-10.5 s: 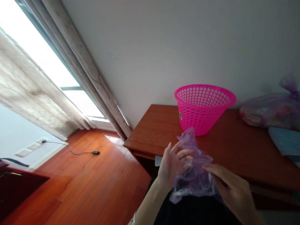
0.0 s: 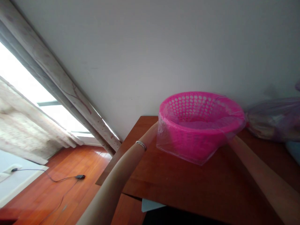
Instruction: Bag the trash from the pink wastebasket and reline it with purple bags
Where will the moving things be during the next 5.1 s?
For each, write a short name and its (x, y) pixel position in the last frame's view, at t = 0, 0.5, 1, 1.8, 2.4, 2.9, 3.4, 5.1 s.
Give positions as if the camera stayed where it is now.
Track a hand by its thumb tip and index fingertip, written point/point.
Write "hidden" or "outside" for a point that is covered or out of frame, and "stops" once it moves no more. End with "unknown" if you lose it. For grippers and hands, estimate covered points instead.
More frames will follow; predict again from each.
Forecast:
translucent purple bin liner: (197, 130) (197, 131) (197, 131) (198, 132) (198, 136) (192, 151) (193, 145) (193, 132)

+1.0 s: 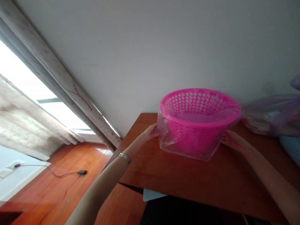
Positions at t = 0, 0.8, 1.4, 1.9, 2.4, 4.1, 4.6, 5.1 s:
translucent purple bin liner: (195, 126) (196, 127) (196, 130) (190, 141) (191, 138) (191, 127) (188, 128) (188, 129)
pink perforated wastebasket: (198, 121) (198, 121) (198, 121) (198, 121) (198, 121) (192, 122) stops
left hand: (162, 126)/(162, 127) (164, 153)/(166, 149) (171, 164)/(171, 159) (163, 93)/(161, 90) (162, 99)/(162, 101) (204, 92)/(207, 87) (189, 86)/(185, 93) (183, 89)/(183, 94)
right hand: (220, 132)/(218, 130) (225, 148)/(221, 147) (217, 171)/(215, 156) (174, 128)/(171, 103) (179, 134)/(175, 126) (224, 98)/(209, 96) unknown

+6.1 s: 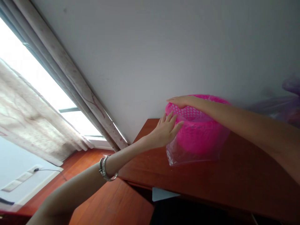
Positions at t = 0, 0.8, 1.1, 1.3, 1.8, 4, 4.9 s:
translucent purple bin liner: (196, 133) (198, 132) (199, 132) (199, 131) (199, 130) (201, 124) (200, 126)
left hand: (181, 126)/(181, 120) (170, 168)/(160, 151) (177, 166)/(176, 161) (177, 166)/(175, 160) (174, 156)/(171, 152) (168, 140)/(163, 130) (173, 147)/(172, 145)
right hand: (177, 107)/(168, 103) (262, 179)/(264, 164) unknown

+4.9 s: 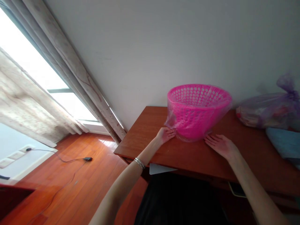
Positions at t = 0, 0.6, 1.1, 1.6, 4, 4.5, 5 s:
left hand: (170, 131)/(170, 129) (172, 134)/(172, 132) (168, 139)/(170, 136) (166, 147)/(170, 143) (166, 185)/(167, 181) (164, 184)/(165, 179) (165, 175)/(166, 172)

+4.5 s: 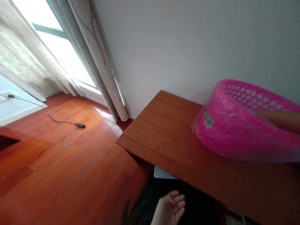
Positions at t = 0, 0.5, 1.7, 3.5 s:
translucent purple bin liner: hidden (248, 129) (245, 133) (241, 137)
pink perforated wastebasket: hidden (251, 128) (251, 128) (247, 133)
left hand: (175, 201)/(174, 192) (188, 202)/(187, 196) (199, 172)/(198, 163) (194, 137)/(195, 128)

